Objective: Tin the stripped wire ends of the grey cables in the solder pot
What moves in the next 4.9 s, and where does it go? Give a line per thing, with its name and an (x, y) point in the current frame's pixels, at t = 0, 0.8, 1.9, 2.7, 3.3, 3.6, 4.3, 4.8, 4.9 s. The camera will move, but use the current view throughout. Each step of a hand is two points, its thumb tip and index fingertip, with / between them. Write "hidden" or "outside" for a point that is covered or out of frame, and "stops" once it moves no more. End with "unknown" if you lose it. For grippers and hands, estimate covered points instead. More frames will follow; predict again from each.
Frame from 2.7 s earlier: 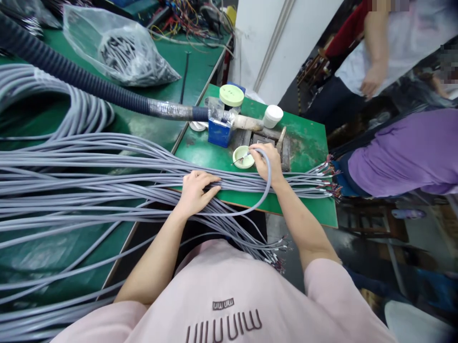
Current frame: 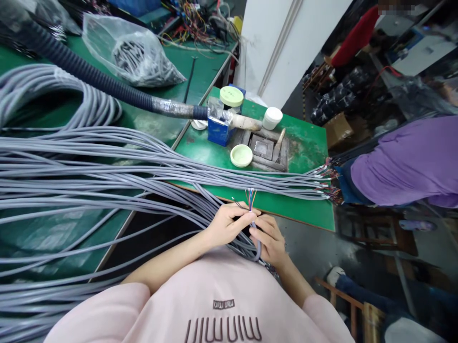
grey cable with stripped wire ends: (258, 240) (260, 243) (255, 237) (253, 234) (272, 247) hidden hidden hidden hidden
grey cable with stripped wire ends: hidden hidden hidden hidden hidden hidden (317, 212) (263, 236) (262, 237)
left hand: (256, 215)/(261, 223) (254, 210)/(254, 227) (253, 220)/(256, 222) (257, 217)/(246, 227) (247, 203)/(248, 200) (237, 177)/(235, 176) (250, 220)/(252, 212) (271, 211)/(264, 217) (272, 213)/(263, 219)
right hand: (254, 236)/(249, 234) (254, 242)/(251, 232) (251, 230)/(247, 240) (251, 230)/(245, 238) (284, 244)/(285, 255) (256, 252)/(253, 257) (304, 215)/(292, 208) (261, 231)/(249, 233) (263, 226)/(251, 229)

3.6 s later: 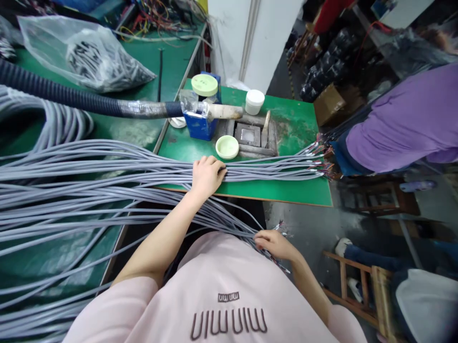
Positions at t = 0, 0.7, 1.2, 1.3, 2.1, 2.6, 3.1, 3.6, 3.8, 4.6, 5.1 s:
grey cable with stripped wire ends: hidden (309, 191) (256, 224) (256, 225) (263, 215) (262, 215) (261, 215) (257, 209) (255, 209) (263, 225) (258, 214)
left hand: (226, 170)/(224, 169) (242, 211)/(244, 203) (260, 199)/(255, 206) (260, 200)/(254, 207) (253, 188)/(248, 189) (255, 189)/(254, 188) (258, 190)/(252, 192) (251, 188)/(250, 187) (249, 186)/(249, 183) (260, 203)/(262, 203) (252, 188)/(246, 191)
right hand: (257, 239)/(255, 245) (295, 196)/(284, 191) (254, 220)/(245, 223) (256, 214)/(245, 219) (264, 205)/(256, 217) (263, 205)/(256, 216) (261, 205)/(254, 216) (253, 203)/(249, 214) (252, 203)/(247, 213) (261, 192)/(253, 196) (254, 190)/(250, 193)

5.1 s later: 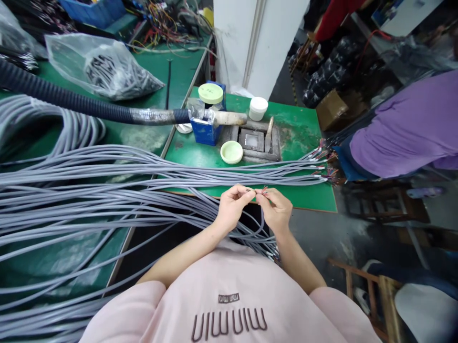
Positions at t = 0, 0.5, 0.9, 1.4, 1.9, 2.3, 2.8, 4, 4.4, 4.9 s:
grey cable with stripped wire ends: (262, 219) (267, 196) (265, 179) (263, 177) (277, 162) (274, 162) (271, 163) (273, 160) (272, 162) (268, 166)
left hand: (256, 193)/(250, 196) (236, 181)/(233, 177) (222, 176)/(221, 174) stops
right hand: (258, 195)/(254, 198) (252, 160)/(258, 172) (234, 149)/(238, 154) (232, 151)/(236, 154) (261, 135)/(263, 139) (259, 137)/(261, 140) (249, 135)/(253, 141) (258, 134)/(261, 139) (258, 138)/(260, 140) (255, 141)/(261, 149)

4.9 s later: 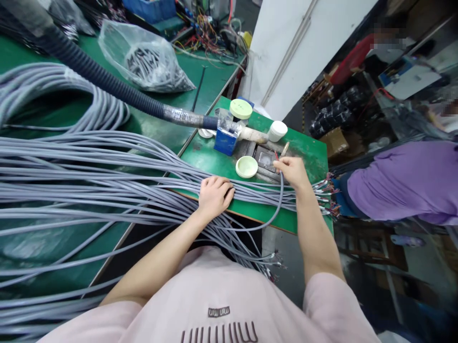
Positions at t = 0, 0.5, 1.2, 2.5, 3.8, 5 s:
grey cable with stripped wire ends: (281, 189) (261, 232) (262, 237) (251, 238) (245, 239) (250, 235)
left hand: (234, 189)/(234, 187) (256, 207)/(253, 200) (260, 215)/(260, 205) (262, 226)/(260, 227) (252, 220)/(255, 223) (257, 216)/(256, 214)
right hand: (274, 162)/(278, 171) (255, 199)/(255, 209) (263, 219)/(255, 228) (281, 195)/(277, 204) (259, 211)/(258, 213) (261, 215)/(257, 215)

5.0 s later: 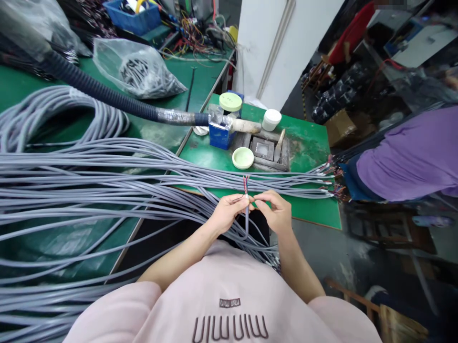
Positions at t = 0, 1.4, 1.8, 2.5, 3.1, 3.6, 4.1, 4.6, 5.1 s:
grey cable with stripped wire ends: (247, 219) (251, 219) (252, 219) (252, 219) (248, 216) (247, 219) (355, 163) (296, 157) (277, 158)
left hand: (251, 200)/(252, 200) (258, 203)/(256, 201) (260, 206)/(256, 202) (258, 204)/(256, 202) (250, 196)/(252, 196) (248, 192)/(248, 197) (254, 296)/(276, 289) (241, 193)/(246, 189) (242, 193)/(247, 188)
right hand: (257, 200)/(253, 200) (258, 190)/(258, 186) (258, 189)/(257, 187) (258, 190)/(257, 188) (261, 195)/(262, 184) (248, 214)/(237, 211) (335, 135)/(321, 129) (266, 132)/(261, 136) (246, 139)/(244, 144)

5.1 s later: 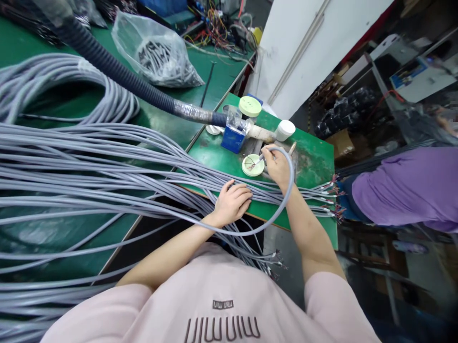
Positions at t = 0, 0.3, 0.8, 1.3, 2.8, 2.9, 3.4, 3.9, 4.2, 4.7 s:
grey cable with stripped wire ends: (292, 173) (288, 173) (316, 164) (297, 161) (268, 252) (269, 259) (268, 269) (264, 254) (263, 251) (265, 260)
left hand: (249, 202)/(254, 197) (249, 202)/(255, 197) (248, 202)/(254, 197) (249, 201)/(254, 197) (260, 235)/(262, 226) (263, 236)/(264, 229) (269, 242)/(252, 244) (262, 229)/(258, 237) (260, 226)/(255, 237) (262, 228)/(261, 228)
right hand: (264, 149)/(260, 153) (261, 150)/(258, 154) (293, 140)/(288, 143) (292, 139)/(288, 144) (269, 259)/(255, 262) (268, 262)/(256, 265) (273, 264)/(263, 258) (260, 252)/(254, 253) (261, 250)/(252, 251) (264, 253)/(254, 256)

